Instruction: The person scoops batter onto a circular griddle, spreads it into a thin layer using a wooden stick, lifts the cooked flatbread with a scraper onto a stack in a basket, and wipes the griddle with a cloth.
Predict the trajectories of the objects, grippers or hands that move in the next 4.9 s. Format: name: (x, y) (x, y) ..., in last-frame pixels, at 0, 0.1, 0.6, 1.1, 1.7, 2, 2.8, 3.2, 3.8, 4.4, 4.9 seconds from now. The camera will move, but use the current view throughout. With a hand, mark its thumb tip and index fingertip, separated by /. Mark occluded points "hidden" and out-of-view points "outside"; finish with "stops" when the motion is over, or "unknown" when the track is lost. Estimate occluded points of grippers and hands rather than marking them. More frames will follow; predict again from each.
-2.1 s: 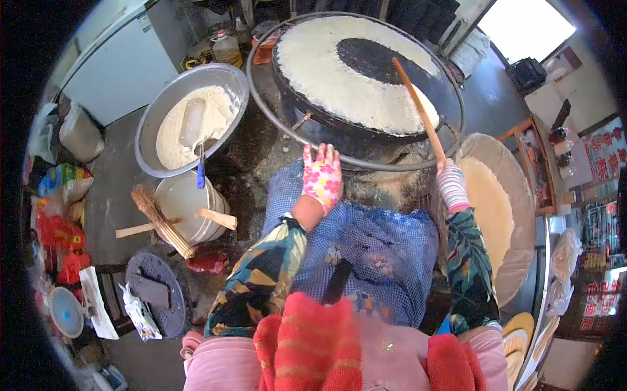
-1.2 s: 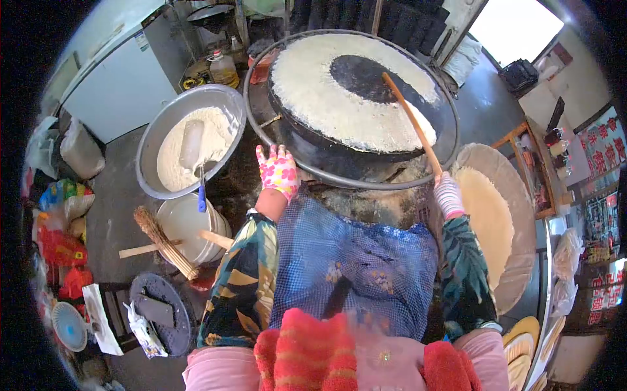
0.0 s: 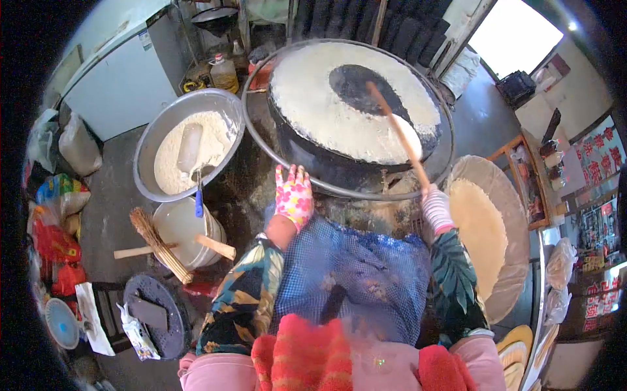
orange-brown wooden spreading stick: (401, 135) (408, 129) (376, 141) (382, 126) (368, 160) (373, 170) (348, 131) (371, 125) (361, 123) (376, 124) (387, 115)
round rotating griddle with metal ring: (354, 104) (353, 104) (350, 105) (339, 101) (347, 103) (349, 104) (339, 96) (328, 97) (333, 95) (360, 92) (359, 82)
lump of white dough: (408, 138) (415, 137) (401, 136) (392, 131) (370, 131) (354, 128) (354, 107) (357, 104) (359, 97) (379, 91) (375, 85)
left hand: (308, 192)/(304, 173) (303, 187)/(299, 169) (273, 167)/(270, 151) (332, 199)/(329, 179) (287, 177)/(287, 164) (299, 188)/(299, 169) (264, 164)/(264, 148) (324, 197)/(327, 178) (306, 189)/(306, 169) (281, 173)/(274, 158) (311, 181)/(310, 158)
right hand: (426, 189)/(429, 193) (427, 181)/(431, 187) (414, 197)/(419, 200) (407, 178)/(413, 183) (409, 228)/(414, 228) (413, 232)/(419, 231) (400, 184)/(406, 184) (409, 176)/(414, 180) (402, 172)/(408, 173) (416, 173)/(421, 179) (412, 166)/(414, 168)

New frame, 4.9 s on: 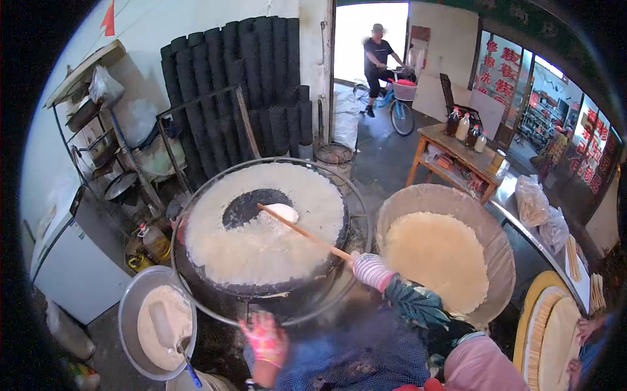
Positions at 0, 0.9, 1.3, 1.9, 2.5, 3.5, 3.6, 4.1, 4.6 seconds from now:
orange-brown wooden spreading stick: (307, 234) (310, 226) (309, 229) (312, 231) (314, 233) (313, 230) (303, 244) (318, 235) (312, 251)
round rotating griddle with metal ring: (266, 226) (261, 233) (255, 239) (266, 233) (265, 237) (260, 237) (258, 239) (262, 234) (268, 233)
lump of white dough: (281, 213) (287, 211) (287, 213) (290, 214) (291, 217) (294, 216) (290, 220) (296, 218) (292, 223)
left hand: (282, 333)/(269, 315) (218, 323)/(206, 310) (297, 336)/(284, 322) (236, 329)/(225, 319) (299, 335)/(288, 319) (209, 316)/(199, 305) (227, 313)/(216, 300) (279, 342)/(266, 325) (269, 336)/(257, 321)
right hand: (353, 263)/(355, 261) (357, 254)/(363, 251) (357, 257)/(364, 256) (359, 258)/(364, 257) (360, 259)/(366, 259) (364, 257)/(369, 255) (361, 268)/(367, 264) (364, 264)/(370, 263) (360, 275)/(365, 274)

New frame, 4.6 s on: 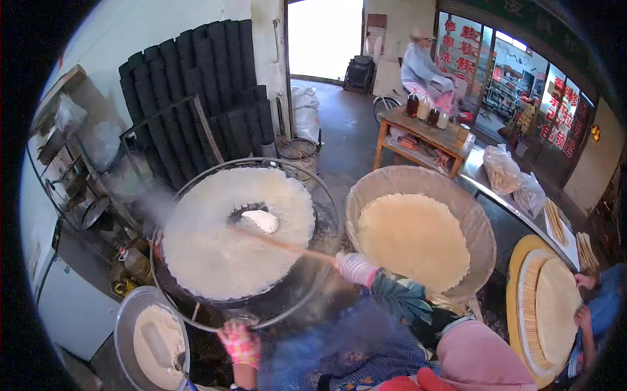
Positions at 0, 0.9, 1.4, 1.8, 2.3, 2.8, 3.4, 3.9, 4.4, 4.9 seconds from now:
orange-brown wooden spreading stick: (284, 245) (269, 242) (274, 237) (300, 248) (271, 254) (255, 254) (281, 262) (260, 264) (258, 271) (284, 234)
metal ladle with blue handle: (185, 375) (185, 375) (185, 375) (185, 375) (185, 375) (185, 375) (185, 388) (174, 283) (224, 249) (178, 295)
lump of white dough: (261, 221) (252, 223) (255, 219) (250, 220) (241, 219) (233, 220) (240, 214) (226, 225) (230, 220) (171, 271)
left hand: (257, 337)/(243, 323) (214, 329)/(214, 328) (188, 323)/(188, 320) (182, 316)/(182, 315) (247, 333)/(243, 333) (218, 352)/(205, 342) outside (193, 316)/(176, 305) (244, 277)/(228, 265) (174, 327)/(183, 322)
right hand: (335, 262)/(340, 261) (329, 263)/(336, 260) (320, 256)/(329, 252) (319, 288)/(318, 276) (302, 288)/(299, 280) (278, 294)/(279, 284) (296, 290)/(294, 279) (290, 304)/(283, 294) (280, 316)/(276, 303) (308, 265)/(305, 259)

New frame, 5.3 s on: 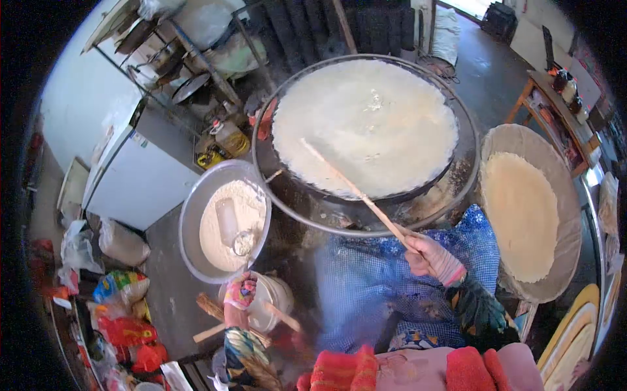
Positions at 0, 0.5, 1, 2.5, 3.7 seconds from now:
orange-brown wooden spreading stick: (359, 193) (367, 162) (431, 145) (433, 143) (435, 103)
left hand: (246, 270)/(246, 273) (306, 314)/(317, 289) outside (434, 235)/(429, 213) (281, 211)/(281, 210)
right hand: (407, 241)/(394, 233) (416, 201)/(408, 205) (448, 183)/(448, 175) (452, 190)/(449, 174) (466, 135)/(464, 136)

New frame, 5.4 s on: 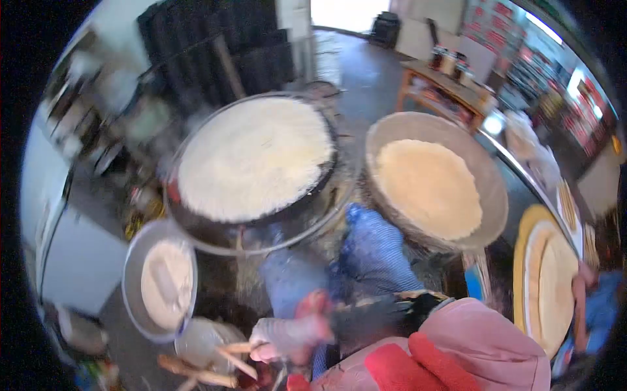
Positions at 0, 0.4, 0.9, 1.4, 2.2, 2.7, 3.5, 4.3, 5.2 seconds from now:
long pale wooden scraper: (236, 348) (306, 232) (349, 198) (299, 181) (334, 184) (261, 233) (309, 163) (335, 165) (226, 223)
left hand: (321, 315)/(320, 306) (330, 284)/(326, 270) (359, 211)/(351, 179) (294, 179)/(282, 157) (334, 187)/(323, 155) (238, 220)/(229, 202) (301, 154)/(293, 141) (332, 167)/(324, 137) (216, 222)/(200, 205)
right hand: (254, 354)/(271, 359) (451, 258)/(429, 256) (410, 279)/(403, 255) (342, 212)/(332, 207) (378, 272)/(377, 256) (308, 260)/(298, 249) (344, 179)/(334, 181) (373, 236)/(372, 222) (274, 244)/(264, 235)

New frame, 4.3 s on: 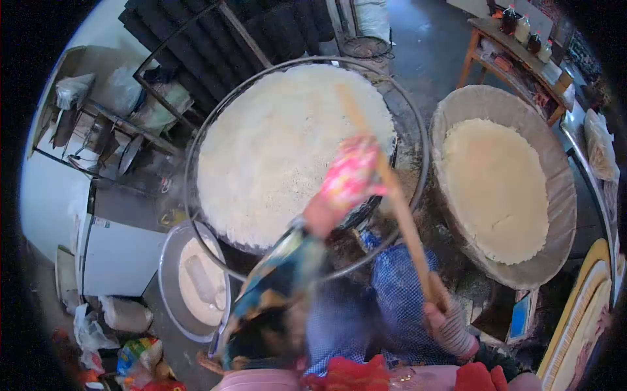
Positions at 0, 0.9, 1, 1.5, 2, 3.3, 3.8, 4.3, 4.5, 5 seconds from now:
long pale wooden scraper: (392, 191) (248, 255) (252, 270) (379, 207) (283, 275) (379, 243) (293, 287) (294, 245) (266, 301) (425, 219)
left hand: (388, 191)/(377, 143) (240, 247)/(220, 226) (243, 265)/(220, 241) (372, 192)/(361, 162) (280, 268)/(252, 240) (365, 226)/(350, 194) (283, 281)/(254, 254) (280, 288)/(267, 281) (331, 285)/(313, 274) (415, 210)/(406, 159)
right hand: (428, 305)/(431, 278) (304, 302)/(293, 282) (320, 317)/(307, 295) (422, 296)/(413, 274) (355, 335)/(346, 313) (442, 321)/(424, 302) (368, 343)/(362, 321) (360, 325)/(355, 304) (335, 339)/(327, 320) (448, 325)/(449, 299)

